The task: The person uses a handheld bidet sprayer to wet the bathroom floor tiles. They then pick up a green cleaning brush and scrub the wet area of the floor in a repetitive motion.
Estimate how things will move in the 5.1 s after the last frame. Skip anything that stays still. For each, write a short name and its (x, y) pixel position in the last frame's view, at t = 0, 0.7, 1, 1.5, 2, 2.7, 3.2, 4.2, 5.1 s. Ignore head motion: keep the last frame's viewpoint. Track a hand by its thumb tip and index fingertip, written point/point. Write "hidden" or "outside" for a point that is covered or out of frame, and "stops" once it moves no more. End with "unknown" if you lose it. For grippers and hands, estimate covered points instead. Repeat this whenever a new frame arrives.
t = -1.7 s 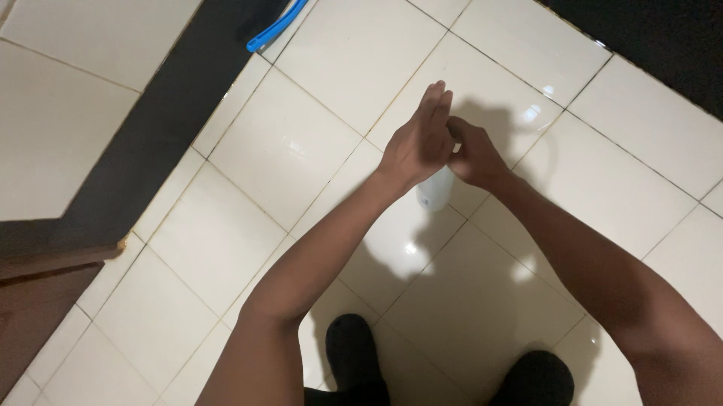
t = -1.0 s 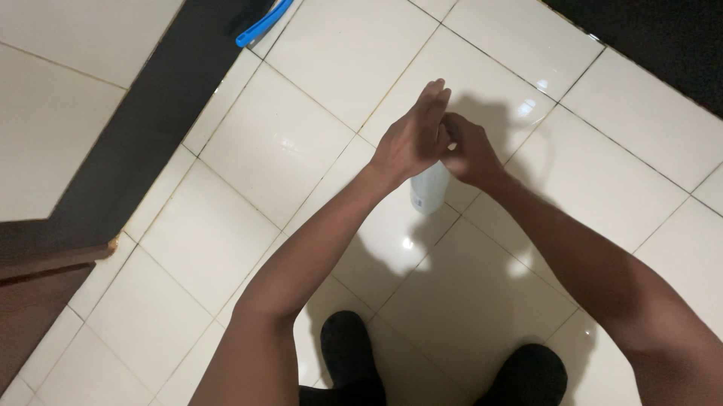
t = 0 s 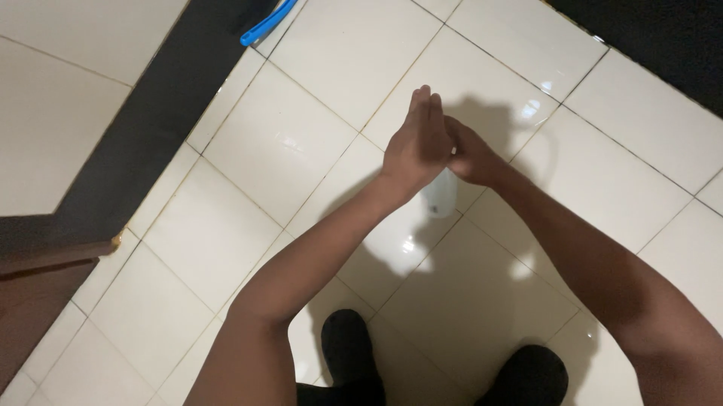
left hand: (444, 134)/(431, 95) (429, 146)/(414, 110) (428, 148)/(414, 113) (427, 153)/(405, 118) (427, 158)/(412, 120) (421, 152)/(418, 118) (448, 144)/(452, 109) (443, 139)/(442, 104) (447, 148)/(439, 113)
right hand: (433, 154)/(425, 119) (428, 162)/(417, 132) (427, 162)/(418, 138) (424, 172)/(410, 148) (419, 172)/(410, 139) (421, 171)/(414, 129) (437, 159)/(442, 123) (431, 151)/(436, 118) (440, 155)/(431, 127)

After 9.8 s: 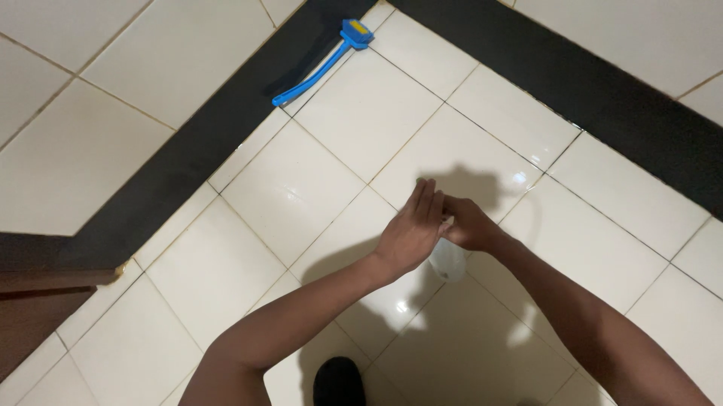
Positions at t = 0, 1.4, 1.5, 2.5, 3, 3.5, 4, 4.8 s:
white spray bottle with green trigger head: (445, 250) (447, 251) (447, 249) (451, 248) (451, 247) (451, 244) (450, 236) (445, 231)
left hand: (445, 227)/(436, 196) (448, 226)/(440, 193) (448, 227)/(440, 195) (449, 228)/(442, 193) (436, 222)/(436, 192) (433, 223)/(436, 192) (447, 222)/(446, 185) (450, 209)/(454, 170)
right hand: (437, 229)/(429, 208) (438, 231)/(430, 207) (440, 229)/(434, 211) (436, 231)/(429, 201) (434, 229)/(425, 198) (432, 227)/(426, 192) (439, 218)/(438, 180) (442, 212)/(448, 175)

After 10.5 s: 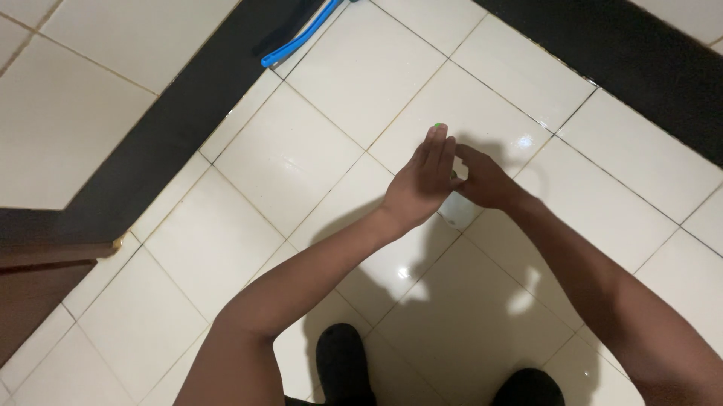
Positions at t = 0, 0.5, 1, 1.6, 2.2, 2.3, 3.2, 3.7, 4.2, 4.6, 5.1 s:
left hand: (459, 180)/(447, 140) (459, 183)/(443, 142) (457, 184)/(442, 142) (457, 188)/(441, 147) (455, 194)/(438, 154) (456, 196)/(438, 155) (445, 193)/(436, 151) (431, 183)/(439, 153) (432, 175)/(442, 149) (432, 179)/(444, 152) (434, 183)/(444, 162)
right hand: (445, 182)/(442, 148) (446, 184)/(441, 148) (445, 186)/(440, 153) (447, 188)/(437, 160) (445, 193)/(439, 158) (445, 193)/(437, 170) (445, 194)/(433, 155) (443, 194)/(433, 156) (436, 178)/(434, 162) (436, 179)/(437, 161) (432, 182)/(434, 170)

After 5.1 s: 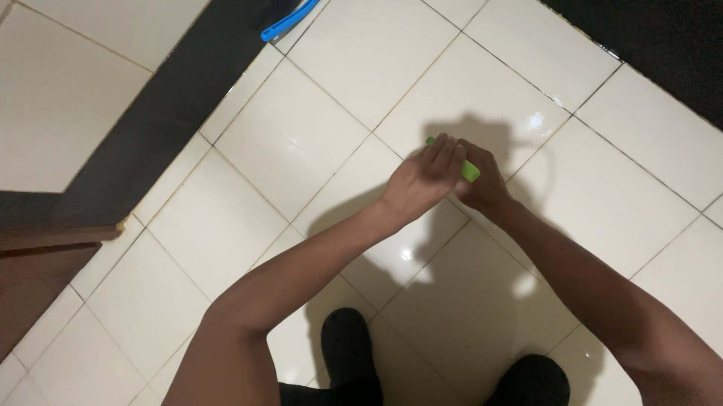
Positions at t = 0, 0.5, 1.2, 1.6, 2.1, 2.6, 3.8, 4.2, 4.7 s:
white spray bottle with green trigger head: (468, 184) (468, 185) (468, 190) (465, 193) (469, 193) (471, 193) (481, 190) stops
left hand: (444, 167)/(455, 146) (448, 172)/(457, 146) (456, 170)/(471, 145) (455, 173)/(474, 145) (456, 170)/(479, 146) (459, 168)/(481, 143) (467, 168)/(494, 141) stops
right hand: (442, 166)/(444, 153) (439, 169)/(443, 151) (452, 160)/(453, 155) (448, 160)/(454, 143) (454, 158)/(460, 154) (463, 161)/(465, 157) (463, 154)/(468, 147) (466, 146)/(477, 139) (469, 141)/(482, 138)

